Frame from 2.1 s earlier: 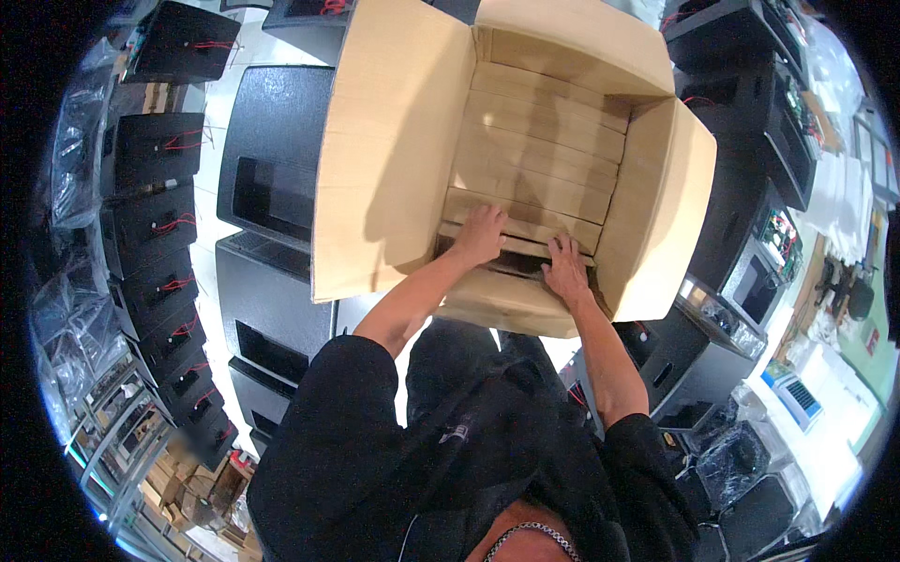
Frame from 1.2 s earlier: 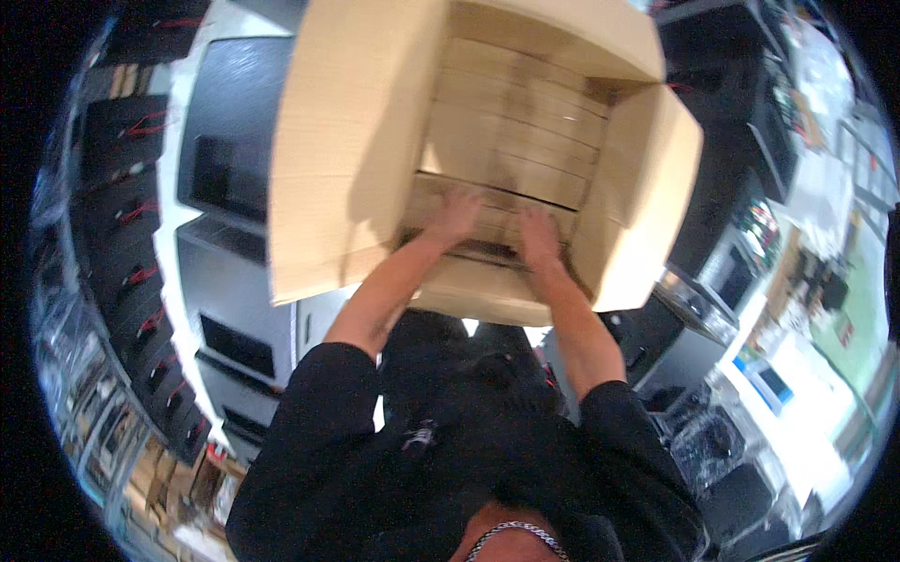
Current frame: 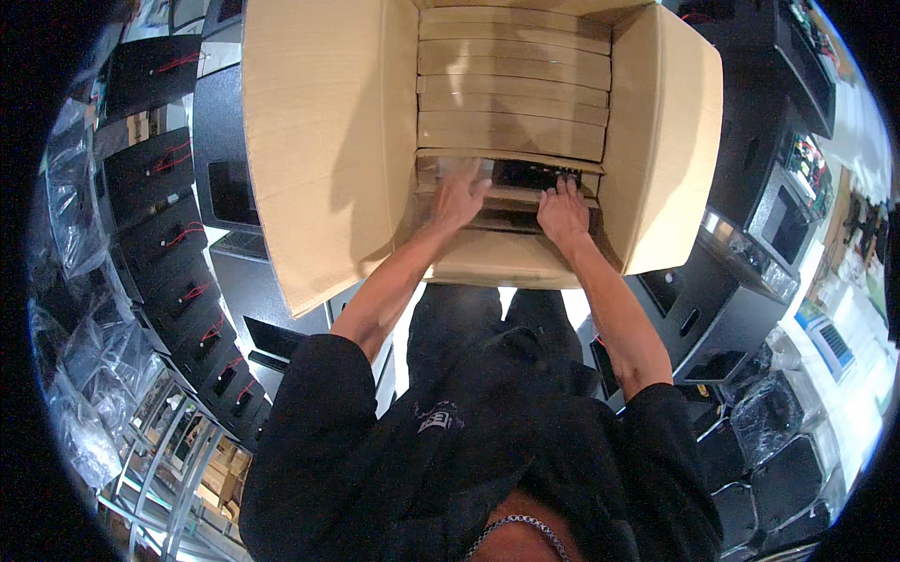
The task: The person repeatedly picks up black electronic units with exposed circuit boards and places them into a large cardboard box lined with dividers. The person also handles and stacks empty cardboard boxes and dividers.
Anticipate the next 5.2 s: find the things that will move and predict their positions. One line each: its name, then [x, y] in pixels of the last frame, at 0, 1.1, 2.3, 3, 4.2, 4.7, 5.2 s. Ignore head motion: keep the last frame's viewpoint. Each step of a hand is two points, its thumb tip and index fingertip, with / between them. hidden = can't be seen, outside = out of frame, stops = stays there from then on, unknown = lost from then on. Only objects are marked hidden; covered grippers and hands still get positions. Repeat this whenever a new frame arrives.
black amplifier module with circuit boards: [520, 174] [520, 172] [501, 197] [639, 353] [739, 317] [747, 327] [747, 327]
left hand: [486, 182]/[478, 161] [464, 175]/[463, 173] [426, 177]/[425, 168] [542, 188]/[558, 205] [702, 268]/[692, 271] [706, 288]/[693, 285] [487, 144]/[482, 140]
right hand: [543, 192]/[554, 195] [565, 177]/[569, 179] [586, 195]/[584, 186] [699, 349]/[686, 344] [772, 310]/[758, 299] [777, 309]/[773, 302] [598, 215]/[598, 196]

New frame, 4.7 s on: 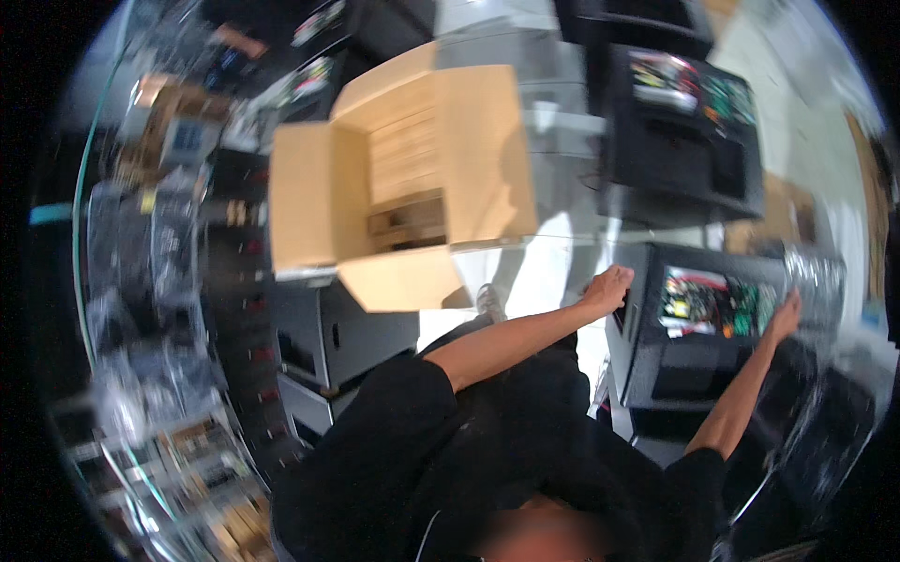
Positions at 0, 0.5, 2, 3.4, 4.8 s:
black amplifier module with circuit boards: hidden hidden [467, 195] [390, 181] [316, 192]
left hand: [627, 271]/[624, 278] [410, 199]/[412, 199] [426, 203]/[427, 204] [350, 195]/[348, 192] [279, 193]/[290, 191]
right hand: [793, 289]/[790, 287] [446, 211]/[450, 202] [499, 191]/[511, 193] [451, 150]/[449, 145] [342, 158]/[347, 163]

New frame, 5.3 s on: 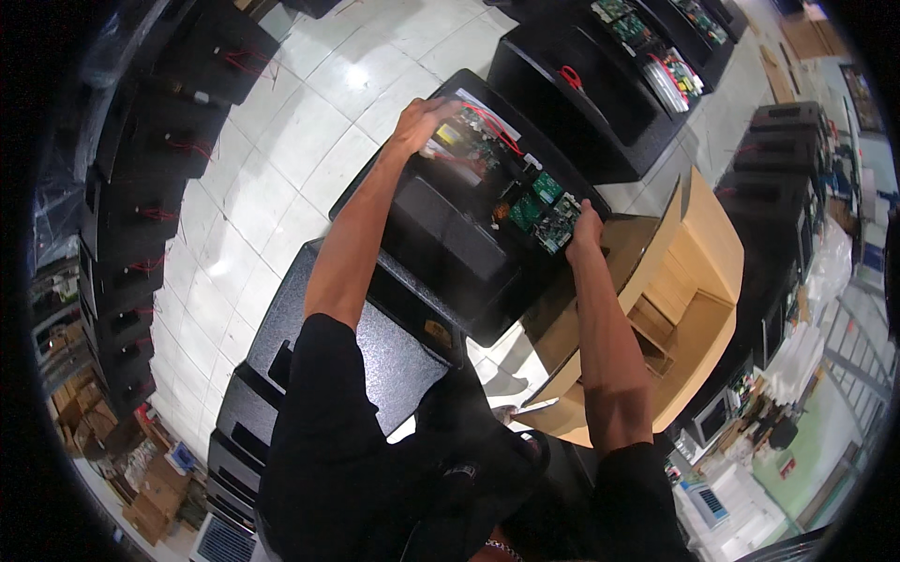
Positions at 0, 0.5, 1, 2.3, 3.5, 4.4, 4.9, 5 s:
black amplifier module with circuit boards: hidden hidden hidden [621, 295] [624, 289] [705, 520] [575, 531] [572, 533]
left hand: [458, 104]/[445, 104] [517, 130]/[506, 109] [625, 298]/[618, 291] [599, 288]/[606, 270] [590, 254]/[586, 247] [726, 460]/[722, 450] [597, 459]/[590, 459] [597, 457]/[591, 457]
right hand: [583, 200]/[585, 209] [636, 340]/[653, 330] [631, 310]/[628, 306] [626, 312]/[635, 303] [641, 316]/[641, 316] [726, 497]/[718, 497] [588, 529]/[582, 526] [580, 536]/[575, 532]

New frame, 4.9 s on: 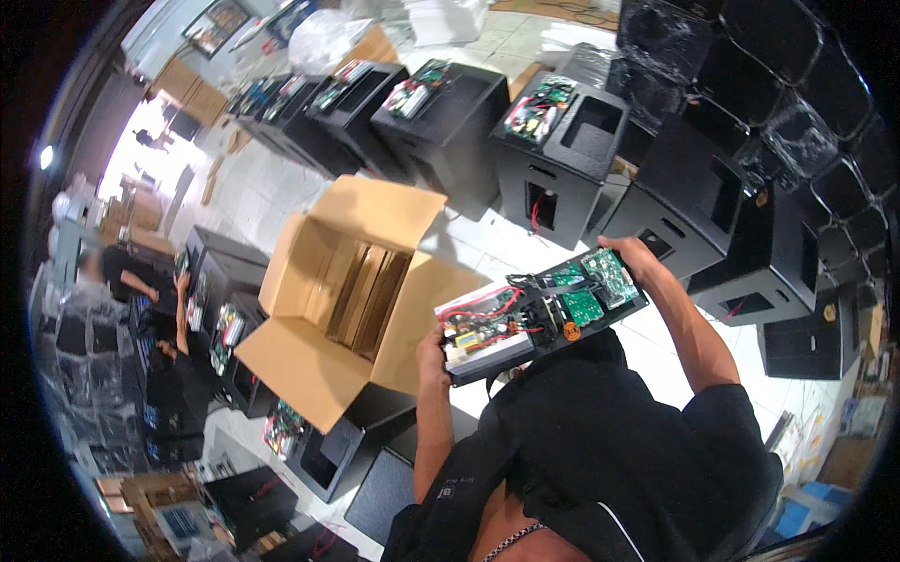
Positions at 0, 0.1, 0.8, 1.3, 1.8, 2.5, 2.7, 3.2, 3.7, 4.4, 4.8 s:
large cardboard box with dividers: [356, 298] [356, 298] [356, 298] [356, 298] [356, 298] [351, 304] [349, 305] [382, 319] [406, 327] [433, 342] [421, 343]
black amplifier module with circuit boards: [539, 312] [565, 300] [678, 167] [678, 157] stops
left hand: [436, 322]/[450, 321] [459, 304]/[471, 304] [636, 213]/[638, 219] [655, 220]/[654, 226] [574, 242]/[574, 246] [414, 347]/[401, 348] [415, 343]/[407, 345] [445, 366]/[439, 367] [477, 378]/[469, 380] [438, 411]/[409, 445] [393, 426]/[411, 433]
right hand: [602, 236]/[598, 250] [629, 234]/[622, 247] [686, 146]/[683, 149] [687, 149]/[685, 152] [681, 122]/[681, 118] [438, 286]/[410, 277] [437, 278]/[429, 273] [474, 299]/[466, 292] [507, 308]/[496, 302] [492, 256]/[479, 227] [509, 244]/[502, 242]

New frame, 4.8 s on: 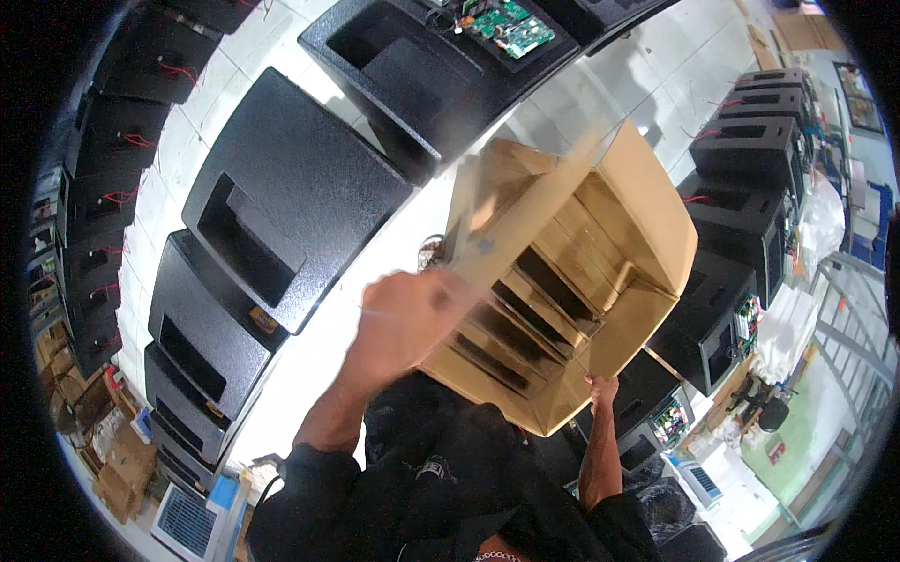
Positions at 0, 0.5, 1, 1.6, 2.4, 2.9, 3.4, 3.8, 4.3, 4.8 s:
large cardboard box with dividers: [555, 288] [561, 287] [623, 262] [589, 252] [556, 288] [504, 317] [483, 383] [473, 386] stops
left hand: [494, 316]/[456, 297] [533, 340]/[521, 311] [597, 325]/[583, 312] [571, 294]/[559, 288] [472, 294]/[463, 283] [372, 262]/[347, 229] [426, 355]/[430, 336] [465, 336]/[476, 316] [451, 321]/[451, 301] [440, 300]/[443, 291]
right hand: [594, 374]/[599, 365] [592, 379]/[591, 381] [672, 322]/[670, 321] [656, 294]/[659, 286] [608, 326]/[624, 321] [566, 369]/[579, 366] [517, 424]/[526, 423] [501, 435]/[521, 437] [481, 362]/[483, 359] [496, 363]/[514, 358]

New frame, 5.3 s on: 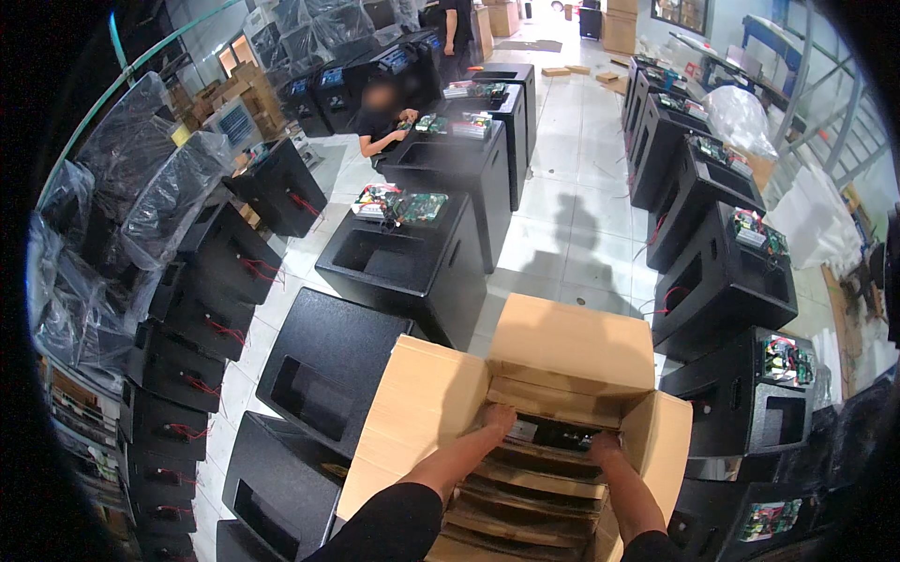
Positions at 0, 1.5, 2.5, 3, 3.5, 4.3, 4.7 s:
black amplifier module with circuit boards: [551, 434] [388, 420] [377, 343] [348, 331] stops
left hand: [506, 424]/[511, 417] [323, 377]/[332, 374] [326, 300]/[332, 313] [379, 373]/[374, 358] [474, 464]/[462, 432] [540, 421]/[542, 396] [541, 423]/[543, 399]
right hand: [597, 448]/[605, 440] [485, 385]/[484, 382] [444, 338]/[453, 342] [534, 406]/[564, 391] [620, 457]/[638, 435] [576, 429]/[587, 410] [577, 431]/[587, 411]

